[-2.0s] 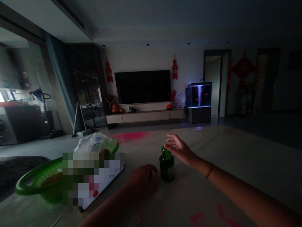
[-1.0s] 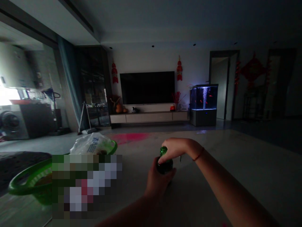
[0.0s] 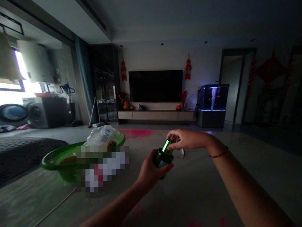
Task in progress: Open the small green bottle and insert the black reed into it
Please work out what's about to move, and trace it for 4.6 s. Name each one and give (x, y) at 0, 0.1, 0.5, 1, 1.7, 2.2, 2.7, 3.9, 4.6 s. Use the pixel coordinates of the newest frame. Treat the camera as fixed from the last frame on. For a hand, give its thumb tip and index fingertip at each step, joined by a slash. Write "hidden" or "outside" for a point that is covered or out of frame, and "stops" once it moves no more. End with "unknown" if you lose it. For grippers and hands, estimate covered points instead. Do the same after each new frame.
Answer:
right hand: (169, 150)/(167, 143) (171, 152)/(167, 144) (166, 143)/(170, 145) (166, 143)/(166, 141) (165, 144)/(164, 137) (167, 144)/(168, 145) (170, 147)/(169, 143) (169, 148)/(170, 144) (170, 150)/(170, 146)

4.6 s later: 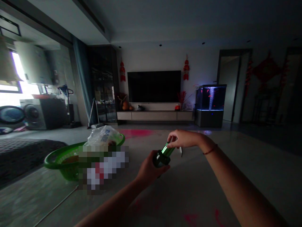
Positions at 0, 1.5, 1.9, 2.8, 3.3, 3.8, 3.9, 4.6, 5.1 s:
green bottle cap: (168, 149) (168, 149) (168, 148) (183, 152) (185, 160) (185, 162) (185, 162) (187, 162) (191, 161)
right hand: (168, 148)/(168, 145) (170, 152)/(166, 144) (171, 154)/(166, 144) (186, 157)/(183, 150) (186, 167)/(185, 159) (185, 169)/(183, 160) (180, 164)/(182, 157) (184, 164)/(183, 157) (184, 160)/(189, 157)

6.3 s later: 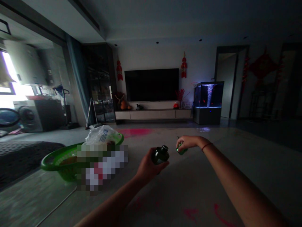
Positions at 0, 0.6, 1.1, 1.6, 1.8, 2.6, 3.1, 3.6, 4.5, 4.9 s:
small green glass bottle: (160, 156) (160, 156) (160, 156) (160, 156) (160, 155) (160, 156) (160, 157) (160, 155) (169, 158) (170, 158)
green bottle cap: (182, 148) (186, 155) (188, 157) (197, 156) stops
left hand: (168, 163)/(160, 151) (168, 163)/(160, 151) (168, 163)/(160, 152) (167, 163)/(159, 151) (167, 163)/(160, 152) (168, 163)/(160, 152) (168, 164)/(161, 152) (167, 164)/(160, 149) (165, 166)/(160, 154) (167, 171)/(165, 160)
right hand: (179, 152)/(177, 150) (184, 156)/(182, 150) (187, 159)/(183, 154) (198, 159)/(197, 155) (200, 159)/(199, 156) (164, 155)/(161, 147) (156, 159)/(159, 151) (163, 158)/(158, 147) (172, 152)/(165, 142) (181, 145)/(179, 146)

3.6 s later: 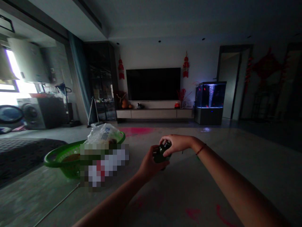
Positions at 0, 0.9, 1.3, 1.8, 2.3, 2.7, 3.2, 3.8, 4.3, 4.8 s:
small green glass bottle: (162, 154) (171, 157) stops
short white stick: (181, 145) (181, 145) (181, 145) (177, 139) (173, 133) (171, 133) (172, 139) (171, 145) (171, 145) hidden
thin black reed: hidden hidden hidden hidden (185, 146) (185, 146) (185, 146) (185, 146) (185, 146) (197, 148)
left hand: (168, 163)/(161, 148) (166, 165)/(161, 153) (169, 170)/(166, 159) stops
right hand: (165, 157)/(160, 146) (174, 151)/(166, 141) (182, 145)/(180, 146) (180, 149)/(180, 151) (176, 126)/(176, 127) (174, 124)/(175, 123) (171, 134)/(171, 134) (172, 144)/(171, 144) (171, 145)/(170, 144) (181, 146)/(179, 147)

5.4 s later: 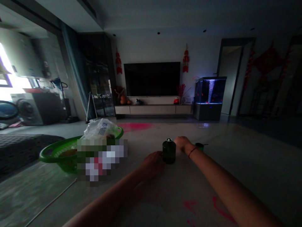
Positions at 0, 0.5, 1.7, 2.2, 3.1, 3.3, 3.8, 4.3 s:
thin black reed: (203, 144) (177, 129) (178, 117) (177, 108) (170, 117) (171, 117) (170, 119) (178, 112)
left hand: (164, 165)/(165, 154) (164, 165)/(165, 154) (164, 165)/(165, 155) (165, 163)/(164, 154) (163, 150)/(163, 149) (163, 150)/(163, 147) (164, 151)/(164, 151) (163, 151)/(164, 150)
right hand: (175, 146)/(176, 146) (177, 129)/(175, 128) (178, 113)/(178, 109) (171, 119)/(168, 122) (165, 134)/(163, 136) (165, 135)/(164, 137) (166, 134)/(164, 137) (174, 117)/(172, 118)

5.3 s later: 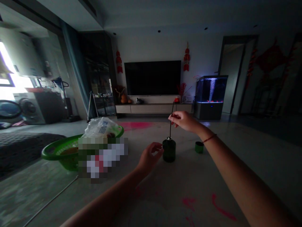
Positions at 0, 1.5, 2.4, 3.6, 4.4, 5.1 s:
small green glass bottle: (169, 151) (169, 151) (169, 150) (167, 142) (166, 134) (166, 133)
thin black reed: (171, 120) (161, 128) (161, 127) (160, 124) (161, 118) (161, 118)
left hand: (163, 151)/(162, 148) (162, 151)/(162, 148) (160, 156)/(161, 151) (162, 160)/(164, 160) stops
right hand: (169, 118)/(169, 121) (170, 134)/(170, 136) (166, 154)/(166, 141) (165, 151)/(166, 139) (164, 140)/(167, 134) (164, 140)/(169, 133)

